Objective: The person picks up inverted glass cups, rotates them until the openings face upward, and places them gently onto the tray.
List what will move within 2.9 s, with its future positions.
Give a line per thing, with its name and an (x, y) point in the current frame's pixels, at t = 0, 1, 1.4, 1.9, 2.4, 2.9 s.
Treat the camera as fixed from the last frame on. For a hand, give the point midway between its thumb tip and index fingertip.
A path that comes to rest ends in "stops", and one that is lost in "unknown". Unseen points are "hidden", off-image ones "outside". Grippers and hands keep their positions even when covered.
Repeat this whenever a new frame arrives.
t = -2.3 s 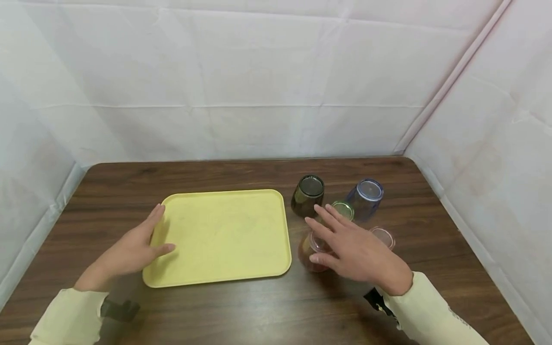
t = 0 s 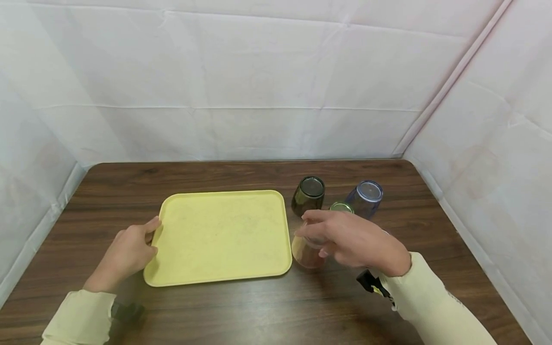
clear pink glass cup: (310, 246) (302, 239) (297, 237) (292, 235) (285, 234) (276, 231)
right hand: (317, 238) (300, 230) (291, 228) (287, 226) (281, 225) (275, 221)

